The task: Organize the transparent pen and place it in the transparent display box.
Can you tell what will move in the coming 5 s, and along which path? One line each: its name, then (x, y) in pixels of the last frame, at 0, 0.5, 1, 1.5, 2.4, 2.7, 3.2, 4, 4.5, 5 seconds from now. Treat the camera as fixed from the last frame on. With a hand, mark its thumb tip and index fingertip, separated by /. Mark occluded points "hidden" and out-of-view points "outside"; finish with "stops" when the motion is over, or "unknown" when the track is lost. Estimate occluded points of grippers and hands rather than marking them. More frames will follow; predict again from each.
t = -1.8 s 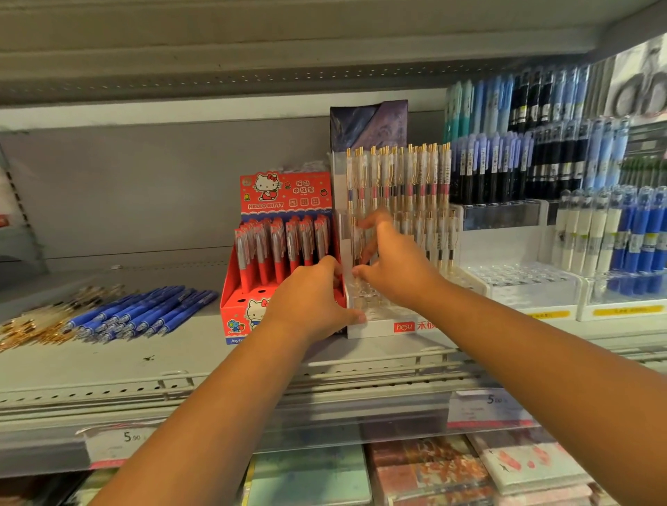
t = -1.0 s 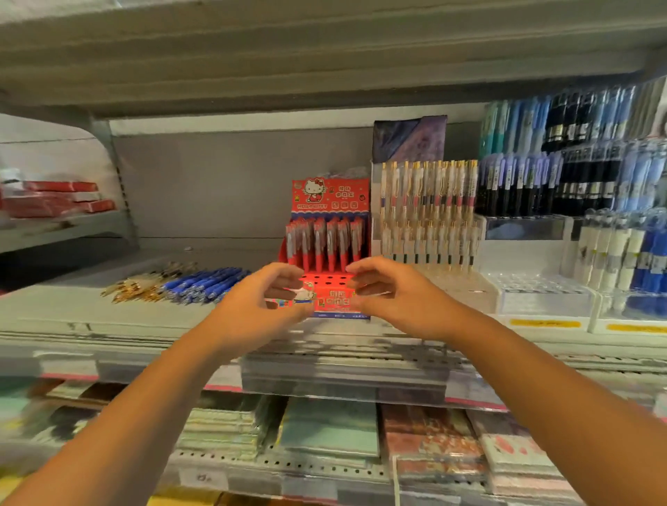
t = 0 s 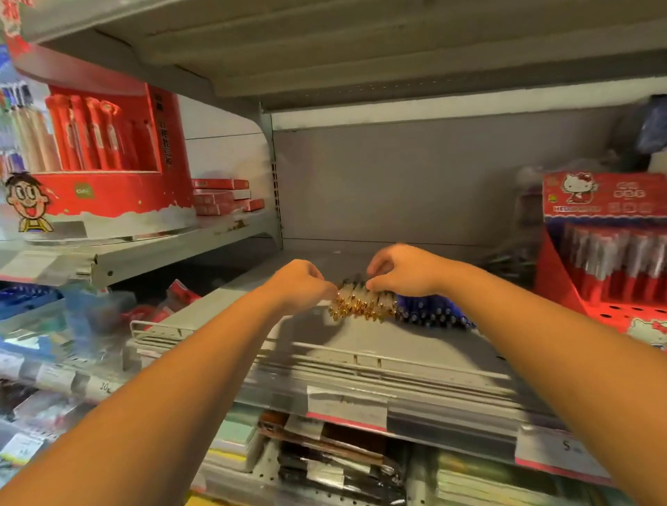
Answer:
bunch of transparent gold-trimmed pens: (352, 300) (352, 300) (339, 296) (337, 299) (340, 295) (337, 296) (330, 293) (357, 226) (471, 243) outside
transparent gold-trimmed pen: hidden hidden hidden hidden (385, 291) (386, 280) (387, 273) (399, 232) (594, 249) hidden
left hand: (337, 290)/(324, 293) (357, 275)/(329, 288) (356, 285)/(344, 292) (362, 287)/(348, 292) (357, 298)/(346, 297) (353, 296)/(344, 299) (349, 296)/(340, 293) (380, 223)/(377, 220) (504, 245)/(524, 225) outside
right hand: (364, 284)/(366, 274) (362, 284)/(372, 285) (365, 291)/(372, 290) (369, 287)/(373, 285) (376, 282)/(376, 283) (381, 274)/(379, 273) (381, 265)/(381, 262) (398, 218)/(389, 209) (580, 217)/(561, 193) unknown

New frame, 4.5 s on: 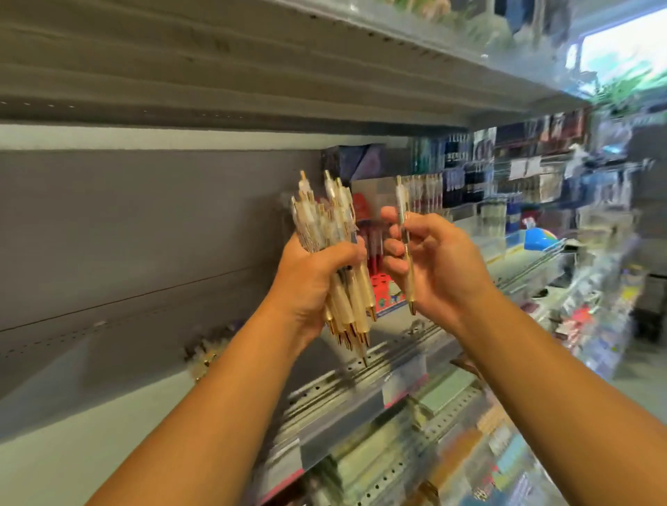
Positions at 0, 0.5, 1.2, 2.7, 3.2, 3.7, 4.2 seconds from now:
bunch of transparent gold-trimmed pens: (336, 261) (531, 253) (467, 209) (438, 237) stops
transparent gold-trimmed pen: (405, 245) (610, 249) (509, 213) (424, 244) hidden hidden hidden
left hand: (364, 256)/(363, 239) (570, 251)/(549, 237) (491, 204)/(477, 192) (456, 230)/(442, 214) (456, 229)/(440, 214) (455, 231)/(440, 212) (446, 228)/(443, 217)
right hand: (393, 227)/(376, 214) (601, 229)/(583, 214) (506, 202)/(499, 198) (423, 243)/(418, 224) (434, 227)/(426, 212) (440, 214)/(430, 208) (442, 202)/(447, 195)

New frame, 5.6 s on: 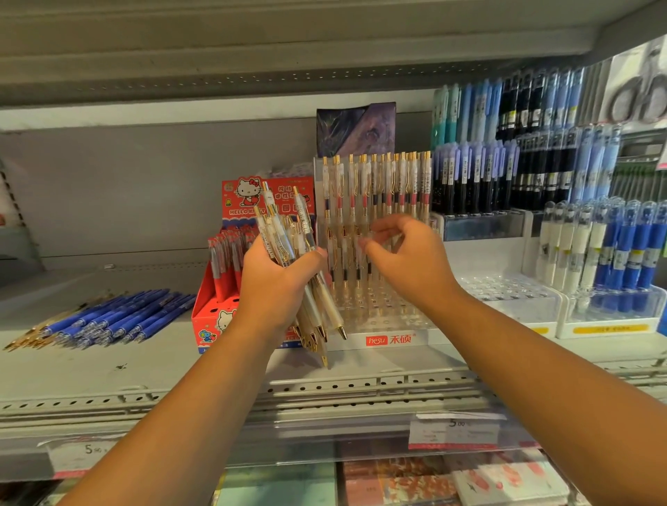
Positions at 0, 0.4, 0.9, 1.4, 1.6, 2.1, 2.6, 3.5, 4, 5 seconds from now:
bunch of transparent gold-trimmed pens: (295, 269) (308, 275) (304, 275) (297, 271) (298, 272) (300, 272) (308, 270) (326, 246) (325, 255) (322, 265)
transparent gold-trimmed pen: (315, 256) (324, 254) (338, 247) (383, 228) (379, 240) (377, 252) (371, 268) hidden hidden (371, 269)
transparent gold-trimmed pen: hidden hidden hidden hidden hidden hidden hidden (349, 260) (364, 250) (392, 239)
left hand: (324, 251)/(314, 231) (334, 255)/(330, 226) (330, 252)/(325, 228) (324, 250)/(314, 230) (326, 250)/(318, 234) (329, 250)/(320, 233) (334, 245)/(326, 230) (357, 231)/(348, 212) (361, 232)/(348, 210) (349, 240)/(343, 222)
right hand: (361, 236)/(367, 228) (328, 234)/(326, 227) (336, 228)/(345, 218) (381, 208)/(391, 194) (376, 222)/(386, 208) (376, 230)/(384, 217) (363, 261)/(369, 258) (351, 266)/(357, 230) (369, 267)/(357, 237) (385, 238)/(395, 202)

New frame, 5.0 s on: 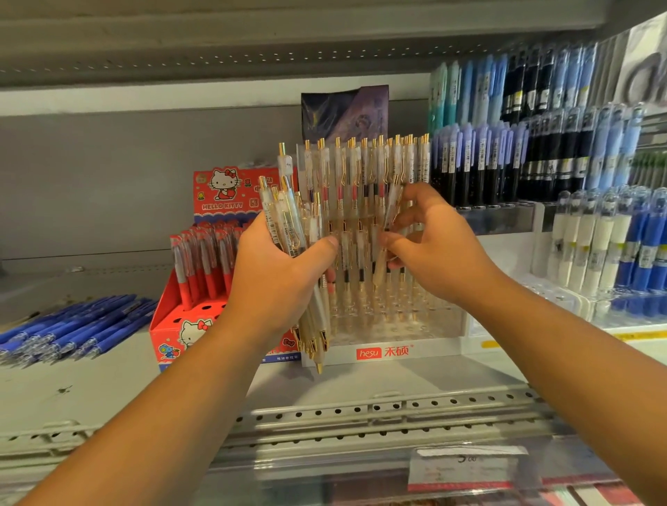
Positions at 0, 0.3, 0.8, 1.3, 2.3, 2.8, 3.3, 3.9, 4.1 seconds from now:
bunch of transparent gold-trimmed pens: (301, 266) (299, 267) (300, 268) (305, 273) (316, 285) (307, 282) stops
transparent gold-trimmed pen: (386, 235) (382, 246) (377, 267) stops
transparent gold-trimmed pen: hidden hidden hidden hidden (345, 278) (395, 246) (400, 238) (391, 267) (391, 266)
left hand: (334, 236)/(326, 214) (335, 238)/(329, 216) (332, 240)/(327, 218) (338, 241)/(335, 225) (359, 244)/(352, 211) (336, 244)/(333, 219) (337, 243)/(334, 221) (343, 244)/(340, 221) (346, 245)/(342, 222)
right hand: (377, 233)/(388, 193) (373, 242)/(385, 189) (377, 243)/(379, 227) (376, 245)/(378, 222) (354, 230)/(350, 221) (411, 192)/(406, 182) (412, 192)/(413, 176) (401, 231)/(382, 218) (401, 229)/(386, 213)

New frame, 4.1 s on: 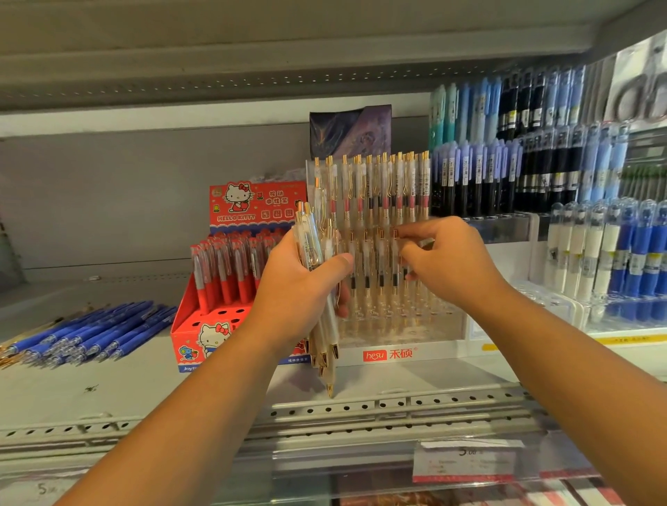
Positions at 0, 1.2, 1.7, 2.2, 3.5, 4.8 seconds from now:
transparent gold-trimmed pen: hidden (356, 281) (416, 235) (415, 245) hidden (409, 274)
left hand: (353, 253)/(350, 232) (355, 260)/(348, 239) (340, 254)/(334, 235) (341, 255)/(336, 237) (349, 251)/(337, 227) (348, 245)/(342, 231)
right hand: (405, 238)/(390, 223) (366, 242)/(367, 233) (430, 199)/(429, 186) (429, 205)/(426, 195) (336, 286)/(332, 244) (442, 192)/(442, 176)

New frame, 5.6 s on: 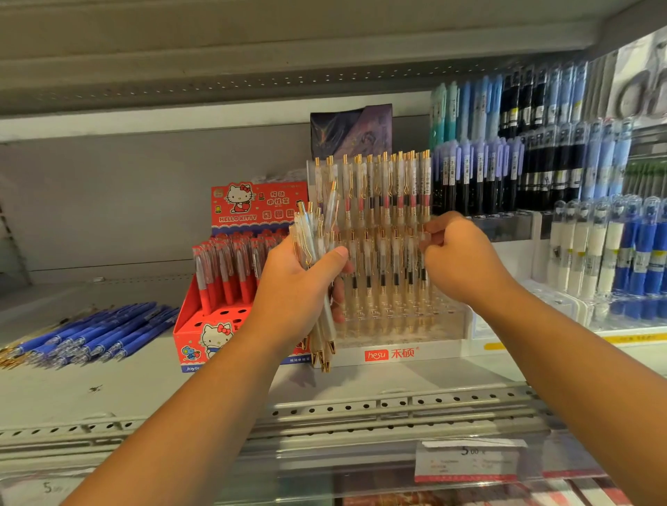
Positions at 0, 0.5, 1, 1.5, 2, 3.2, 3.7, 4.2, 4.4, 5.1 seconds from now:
bunch of transparent gold-trimmed pens: (318, 284) (320, 288) (329, 299) (325, 297) (320, 297) (318, 293) (311, 281) (310, 279) (312, 278) (297, 281)
transparent gold-trimmed pen: (327, 235) (336, 239) (358, 263) (410, 229) (446, 228) (437, 269) hidden hidden hidden hidden
left hand: (341, 250)/(345, 252) (346, 251)/(347, 230) (367, 270)/(365, 242) (362, 264)/(359, 243) (352, 261)/(352, 243) (345, 254)/(344, 235) (336, 241)/(329, 221) (332, 238)/(327, 216) (332, 234)/(330, 215) (324, 240)/(322, 214)
right hand: (431, 245)/(424, 229) (421, 213)/(418, 190) (368, 226)/(378, 206) (431, 199)/(435, 182) (458, 195)/(453, 177) (441, 249)/(434, 231) (374, 230)/(371, 213) (330, 265)/(326, 230) (333, 262)/(330, 232) (326, 256)/(328, 226)

